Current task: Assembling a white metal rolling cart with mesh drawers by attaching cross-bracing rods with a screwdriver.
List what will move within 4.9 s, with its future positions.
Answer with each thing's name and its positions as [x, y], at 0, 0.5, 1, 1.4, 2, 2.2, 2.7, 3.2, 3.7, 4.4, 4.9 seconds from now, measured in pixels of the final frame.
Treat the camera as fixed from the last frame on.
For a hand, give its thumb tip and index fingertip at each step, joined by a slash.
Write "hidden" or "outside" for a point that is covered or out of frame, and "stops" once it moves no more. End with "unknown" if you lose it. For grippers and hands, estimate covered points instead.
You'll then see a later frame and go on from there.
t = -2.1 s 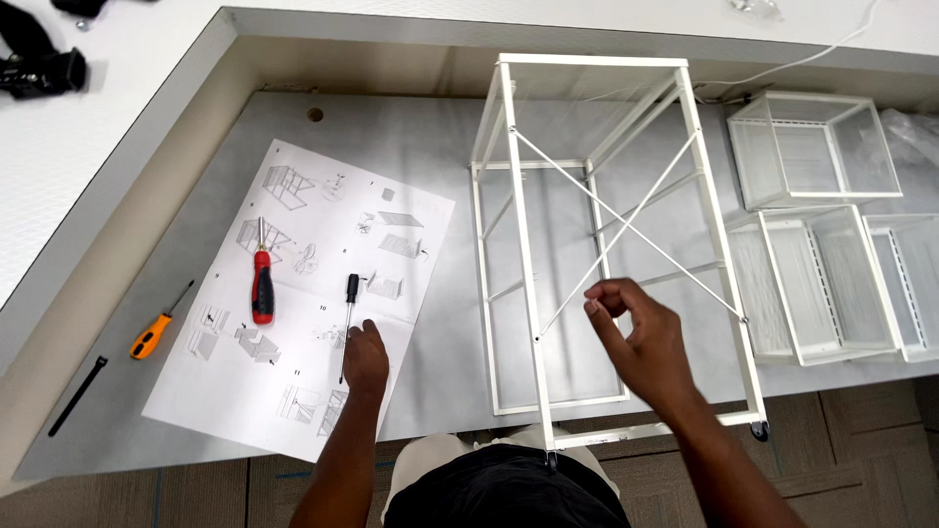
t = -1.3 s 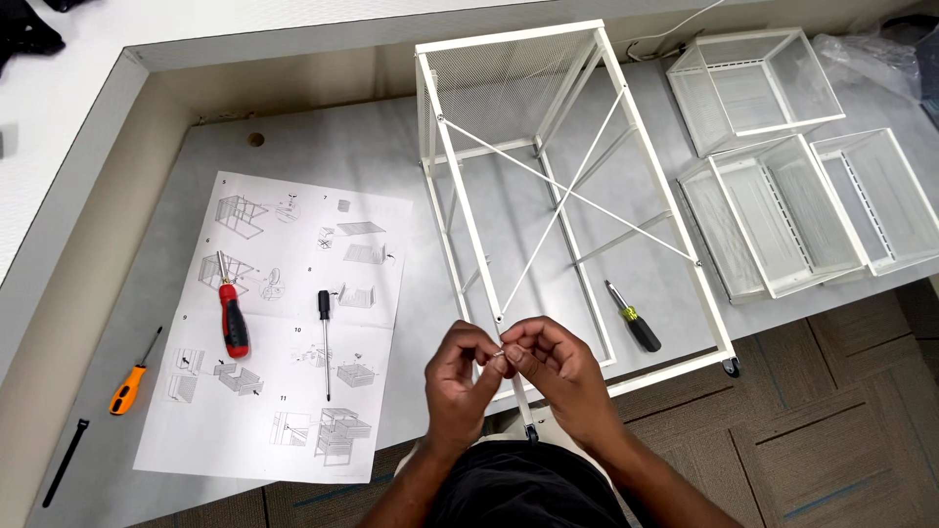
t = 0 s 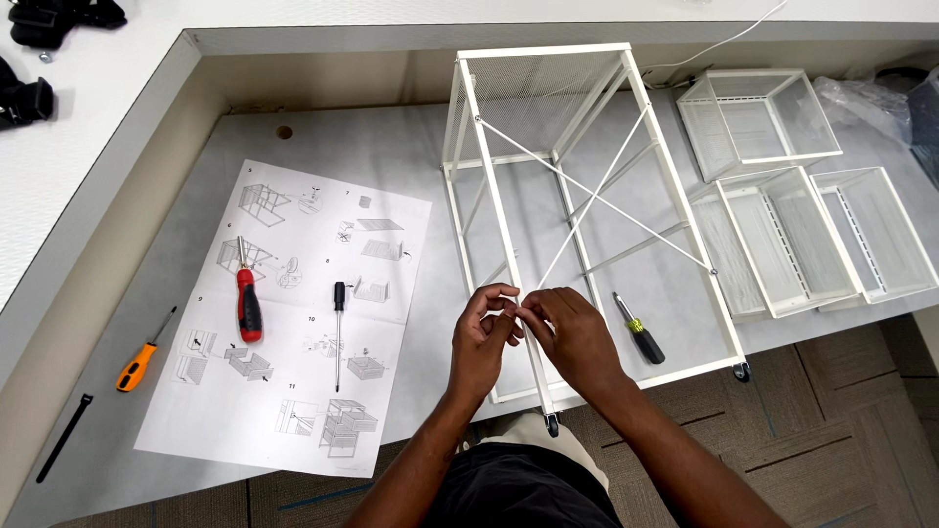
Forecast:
left hand: [510, 309]/[516, 293] [509, 307]/[515, 294] [506, 311]/[513, 301] [511, 316]/[517, 309] [512, 319]/[515, 311] [511, 319]/[515, 312] [516, 321]/[520, 313] [511, 317]/[516, 312] stops

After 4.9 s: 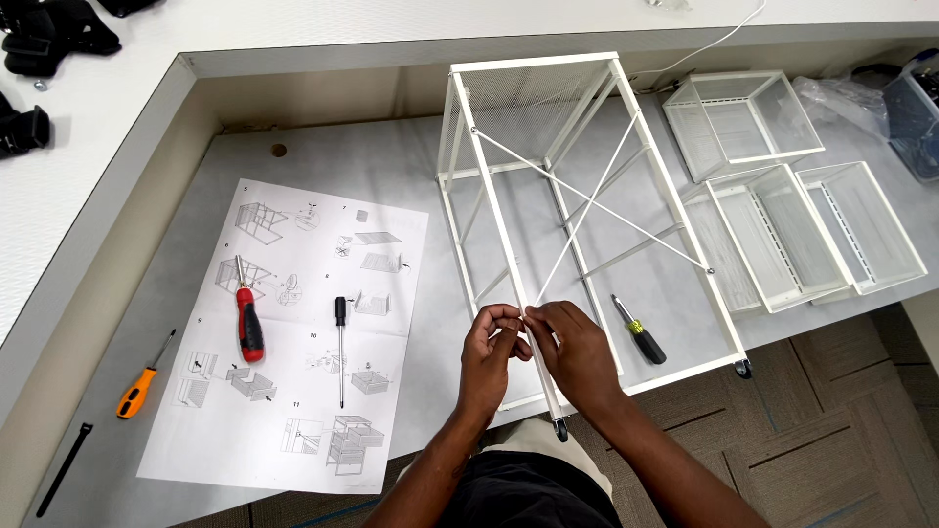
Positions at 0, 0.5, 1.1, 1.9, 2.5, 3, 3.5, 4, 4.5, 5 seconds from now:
thin white cross-brace rod: [587, 208] [588, 207] [591, 208] [592, 211] [596, 208] [604, 202] [609, 199] [619, 195] stops
left hand: [513, 321]/[518, 314] [521, 323]/[522, 316] [522, 318]/[527, 314] [544, 338]/[537, 318] [536, 316]/[534, 309] [540, 312]/[537, 309] [548, 310]/[542, 309] [554, 312]/[553, 308] [553, 315]/[552, 317] [550, 317]/[549, 317]
right hand: [528, 320]/[530, 315] [530, 322]/[537, 327] [540, 344]/[543, 322] [551, 330]/[548, 317] [544, 309]/[548, 300] [543, 306]/[547, 304] [545, 306]/[550, 303] [553, 302]/[553, 302] stops

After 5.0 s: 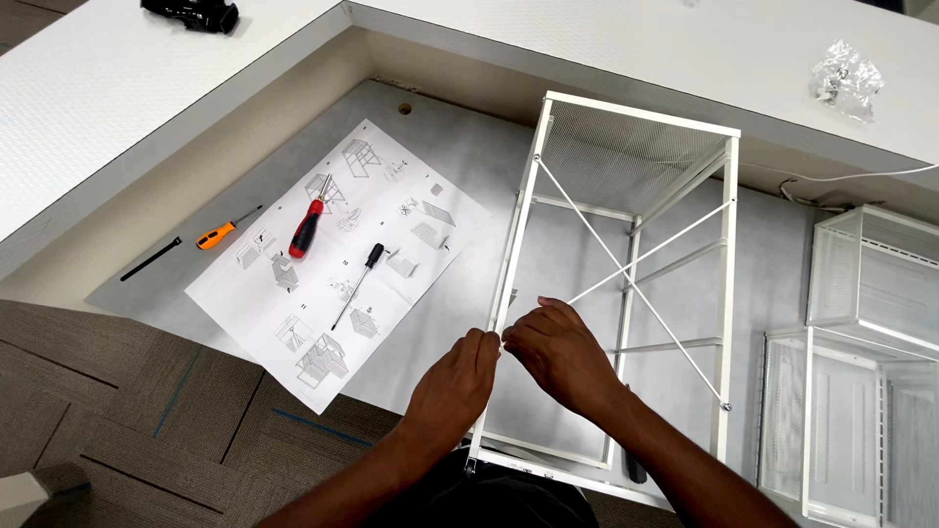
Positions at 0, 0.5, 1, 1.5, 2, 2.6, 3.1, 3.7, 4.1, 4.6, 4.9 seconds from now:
left hand: [491, 349]/[491, 349] [489, 361]/[487, 351] [492, 353]/[487, 356] [476, 335]/[490, 355] [486, 347]/[509, 351] [478, 357]/[484, 336] [481, 347]/[488, 343] [482, 350]/[496, 358] [482, 361]/[499, 356] [485, 340]/[489, 346] [483, 339]/[491, 347]
right hand: [512, 344]/[511, 346] [511, 347]/[513, 347] [511, 347]/[511, 346] [507, 345]/[500, 336] [492, 351]/[502, 357] [526, 334]/[511, 324] [513, 345]/[509, 334] [491, 357]/[491, 345] [482, 364]/[479, 349] [490, 347]/[494, 337] [487, 346]/[486, 337]

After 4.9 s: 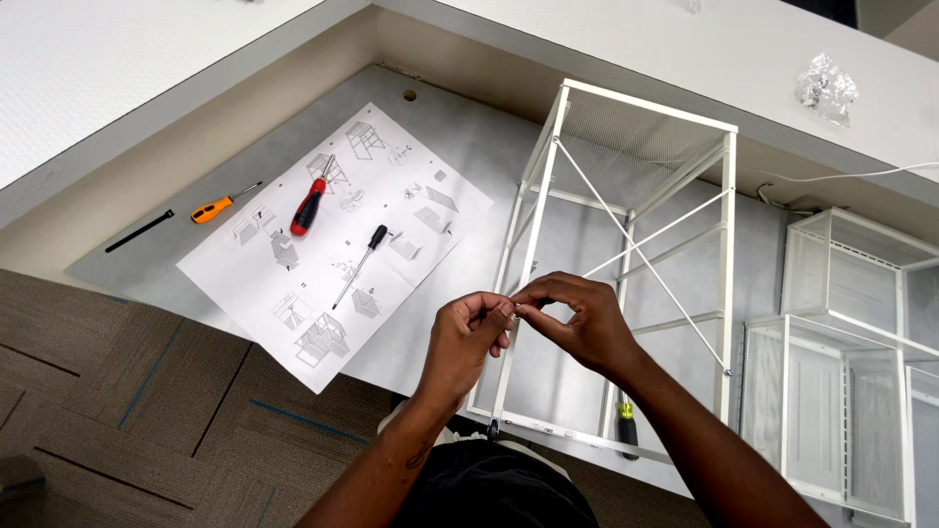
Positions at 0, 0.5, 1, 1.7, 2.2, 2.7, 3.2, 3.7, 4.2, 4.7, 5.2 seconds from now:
left hand: [512, 304]/[517, 313] [492, 312]/[498, 313] [490, 316]/[499, 316] [491, 315]/[499, 318] [491, 311]/[500, 315] [491, 299]/[501, 306] [481, 296]/[490, 305] [461, 298]/[470, 307] [439, 308]/[447, 313] [388, 287]/[384, 281] [390, 292]/[391, 284]
right hand: [518, 308]/[516, 300] [522, 319]/[522, 313] [517, 316]/[532, 313] [517, 321]/[532, 313] [514, 314]/[534, 314] [516, 322]/[524, 304] [515, 319]/[531, 334] stops

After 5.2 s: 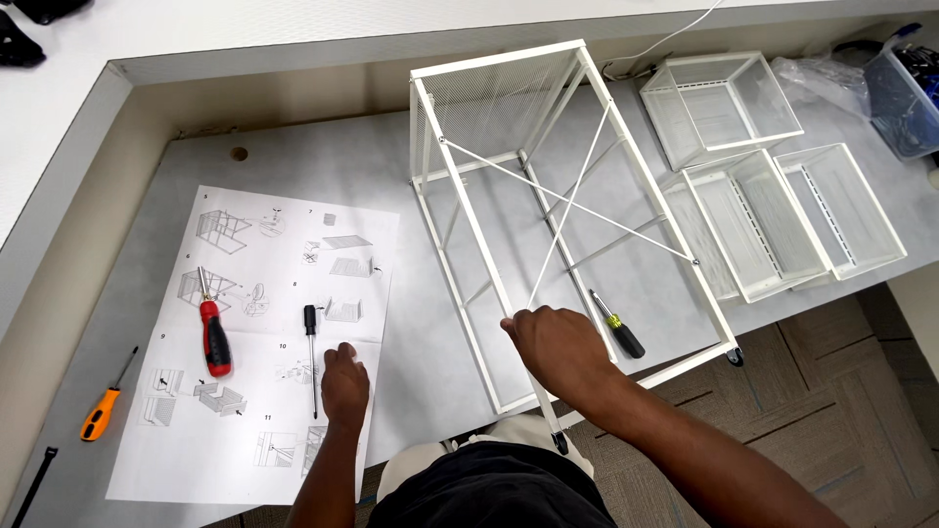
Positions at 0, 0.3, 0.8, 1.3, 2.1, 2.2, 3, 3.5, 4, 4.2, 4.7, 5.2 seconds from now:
small silver screw: hidden hidden hidden [439, 332] [644, 176] [649, 119] [608, 103] stops
thin white cross-brace rod: [565, 213] [565, 213] [565, 213] [565, 213] [565, 213] [580, 170] [562, 168] [567, 166] [566, 166] stops
left hand: [357, 365]/[352, 356] [341, 379]/[340, 375] [348, 381]/[337, 370] [438, 325]/[431, 318] [630, 197]/[620, 186] [626, 177]/[627, 160] [579, 176]/[580, 153] stops
right hand: [512, 325]/[534, 342] [518, 332]/[532, 343] [515, 329]/[534, 347] [515, 338]/[510, 317] [637, 178]/[641, 172] [647, 123]/[651, 120] [619, 101]/[613, 98] [616, 103]/[610, 97] [612, 103]/[608, 96] [616, 102]/[613, 98] [609, 99]/[611, 101] [611, 97]/[615, 97]

